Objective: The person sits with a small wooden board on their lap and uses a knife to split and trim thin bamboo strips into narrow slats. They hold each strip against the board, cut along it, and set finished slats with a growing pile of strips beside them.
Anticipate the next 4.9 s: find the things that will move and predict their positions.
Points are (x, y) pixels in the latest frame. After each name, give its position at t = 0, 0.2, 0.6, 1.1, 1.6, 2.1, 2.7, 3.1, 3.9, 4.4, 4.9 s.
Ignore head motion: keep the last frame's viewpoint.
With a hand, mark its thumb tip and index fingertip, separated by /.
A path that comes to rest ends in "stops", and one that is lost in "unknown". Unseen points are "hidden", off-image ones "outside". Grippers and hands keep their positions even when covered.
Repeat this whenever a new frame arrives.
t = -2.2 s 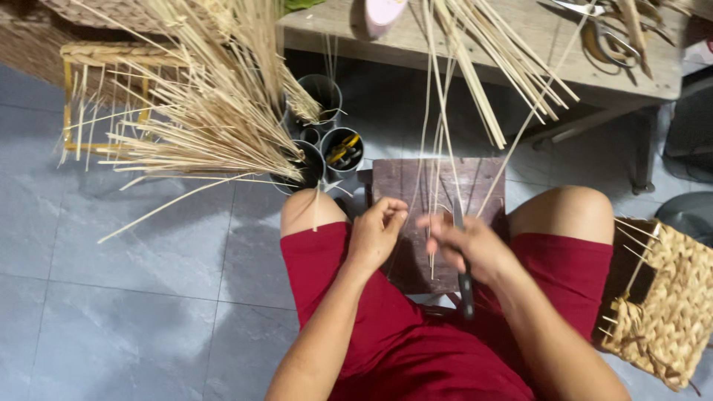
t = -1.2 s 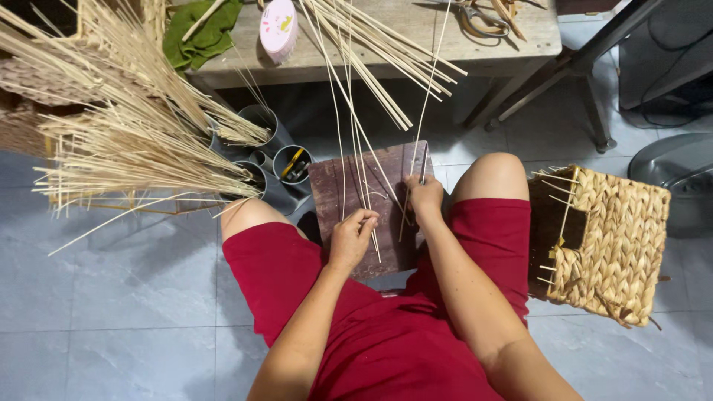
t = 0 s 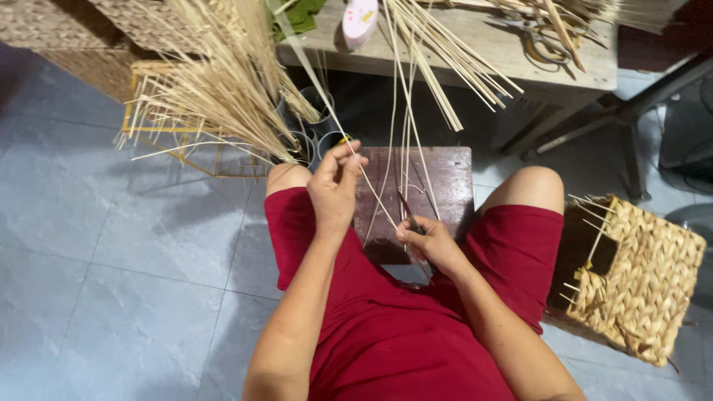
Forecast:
black-handled knife: (413, 226) (414, 225) (432, 225) (437, 219) (441, 217) (435, 221) (461, 270) (447, 253) (421, 239) (430, 244) (442, 239)
thin bamboo strip: (338, 125) (314, 125) (230, 137) (395, 125) (403, 118) (342, 120) (284, 229) (341, 226) (388, 232) (399, 241) (396, 250)
left hand: (356, 157)/(355, 145) (323, 136)/(320, 120) (226, 131)/(217, 116) (392, 198)/(390, 178) (419, 209)/(416, 206) (374, 157)/(377, 153) (367, 205)/(362, 200) (401, 248)/(405, 242) (385, 242)/(389, 224) (390, 251)/(400, 231) (388, 257)/(394, 241)
right hand: (400, 233)/(401, 236) (400, 235)/(402, 237) (412, 227)/(413, 230) (422, 218)/(417, 221) (424, 213)/(419, 214) (418, 219)/(414, 215) (458, 239)/(447, 203) (443, 226)/(426, 202) (418, 245)/(416, 211) (427, 239)/(425, 214) (437, 230)/(438, 215)

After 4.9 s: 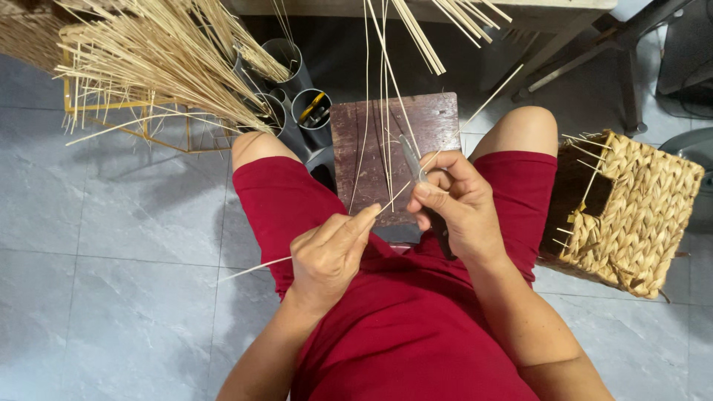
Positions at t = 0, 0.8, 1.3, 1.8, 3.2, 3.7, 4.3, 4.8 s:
black-handled knife: (427, 195) (536, 148) (419, 213) (437, 202) (455, 210) (420, 217) (417, 222) (502, 180)
thin bamboo strip: (373, 214) (318, 226) (362, 220) (364, 221) (344, 233) (343, 234) (344, 232) (320, 229)
left hand: (370, 221)/(374, 203) (313, 231)/(318, 218) (358, 228)/(365, 216) (357, 224)/(364, 226) (339, 235)/(348, 235) (344, 232)/(353, 229) (360, 222)/(365, 224) (332, 227)/(340, 225)
right hand: (421, 186)/(421, 170) (548, 118)/(546, 117) (409, 206)/(396, 181) (432, 184)/(416, 174) (441, 177)/(432, 159) (408, 201)/(387, 185) (407, 204)/(387, 191) (500, 135)/(495, 129)

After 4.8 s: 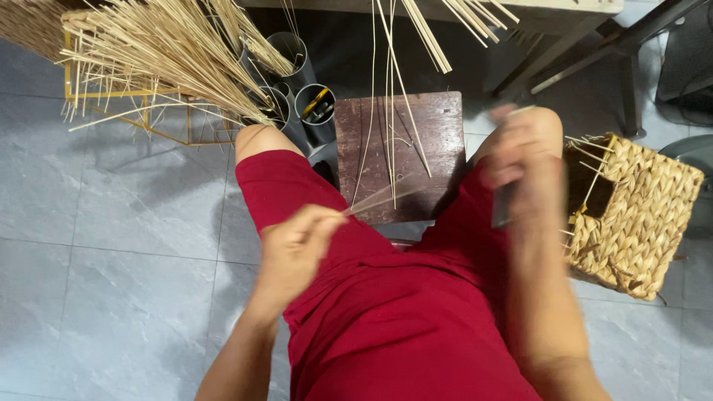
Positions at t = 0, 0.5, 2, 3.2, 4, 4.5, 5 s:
black-handled knife: (507, 178) (451, 181) (466, 157) (426, 208) (413, 197) (403, 200) (368, 218)
thin bamboo strip: (329, 221) (333, 230) (465, 7) (428, 74) stops
thin bamboo strip: (401, 80) (401, 80) (399, 59) (231, 205) (273, 218) (277, 285) (308, 230)
left hand: (338, 220)/(345, 219) (384, 201)/(386, 200) (427, 121)/(413, 115) (296, 194)/(300, 185) (321, 207)/(334, 202) (350, 202)/(352, 177) (344, 196)/(346, 205)
right hand: (507, 133)/(502, 128) (436, 165)/(431, 167) (459, 139)/(469, 131) (423, 204)/(415, 187) (387, 197)/(383, 189) (376, 204)/(373, 168) (370, 227)/(369, 173)

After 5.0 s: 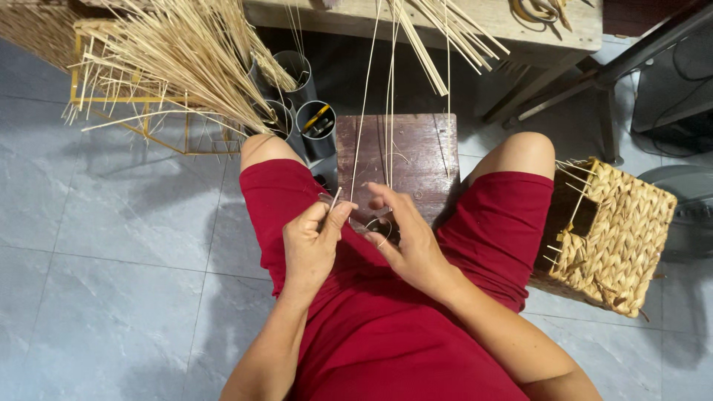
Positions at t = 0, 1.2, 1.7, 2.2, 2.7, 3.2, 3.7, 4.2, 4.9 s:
black-handled knife: (370, 228) (408, 259) (407, 262) (407, 264) (405, 267) (405, 267) (400, 264) (408, 254) (397, 255)
thin bamboo strip: (314, 236) (296, 242) (290, 242) (276, 245) (267, 248) (265, 248) (267, 253) (286, 250) (323, 248)
left hand: (346, 207)/(348, 215) (364, 236)/(363, 227) (364, 237)/(364, 229) (363, 237)/(365, 231) (364, 240)/(366, 234) (363, 242)/(367, 236) (362, 243)/(365, 239) (352, 239)/(356, 236) (360, 234)/(363, 235)
right hand: (371, 237)/(373, 184) (415, 250)/(382, 226) (416, 254)/(385, 229) (414, 255)/(383, 232) (413, 257)/(385, 235) (410, 255)/(385, 237) (401, 251)/(385, 239) (416, 241)/(395, 222) (397, 238)/(383, 229)

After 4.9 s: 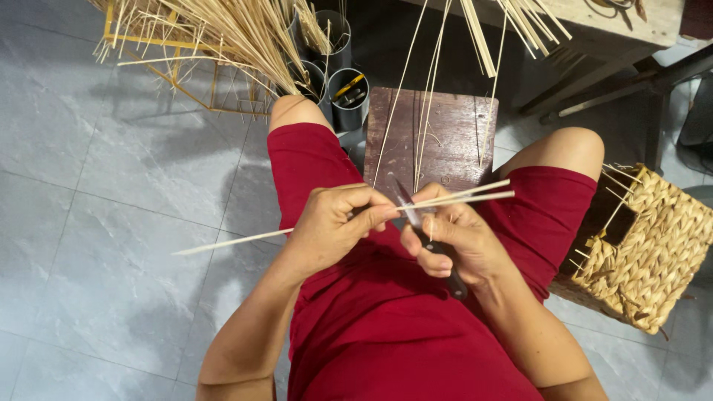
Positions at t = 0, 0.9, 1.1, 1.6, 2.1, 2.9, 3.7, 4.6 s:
black-handled knife: (427, 236) (420, 233) (442, 229) (415, 230) (387, 249) (394, 237) (401, 226) (452, 167)
thin bamboo strip: (351, 219) (424, 198) (439, 193) (449, 179) (433, 146) (422, 146) (406, 28) (442, 93)
left hand: (391, 210)/(393, 211) (390, 208)/(394, 215) (377, 209)/(383, 209) (388, 197)/(386, 162) (446, 130)/(444, 133) (429, 147)/(430, 152) outside/(421, 1) (446, 110)/(447, 99)
right hand: (430, 219)/(415, 208) (419, 218)/(409, 208) (444, 211)/(433, 198) (416, 212)/(400, 202) (376, 231)/(363, 223) (387, 219)/(374, 211) (393, 208)/(377, 204) (440, 150)/(436, 152)

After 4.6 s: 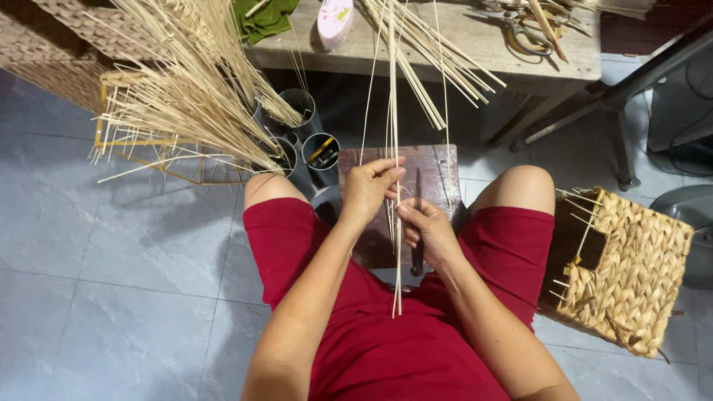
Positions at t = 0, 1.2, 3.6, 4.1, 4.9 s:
black-handled knife: (418, 221) (425, 166) (425, 248) (419, 296) (406, 306)
thin bamboo strip: (396, 156) (412, 179) hidden (298, 311) (298, 308)
left hand: (402, 171)/(403, 160) (412, 143)/(412, 137) outside (347, 281)/(364, 260) (374, 267)/(377, 251)
right hand: (403, 207)/(401, 209) (413, 166)/(400, 155) (418, 218)/(402, 203) (423, 293)/(408, 234) (416, 289)/(400, 246)

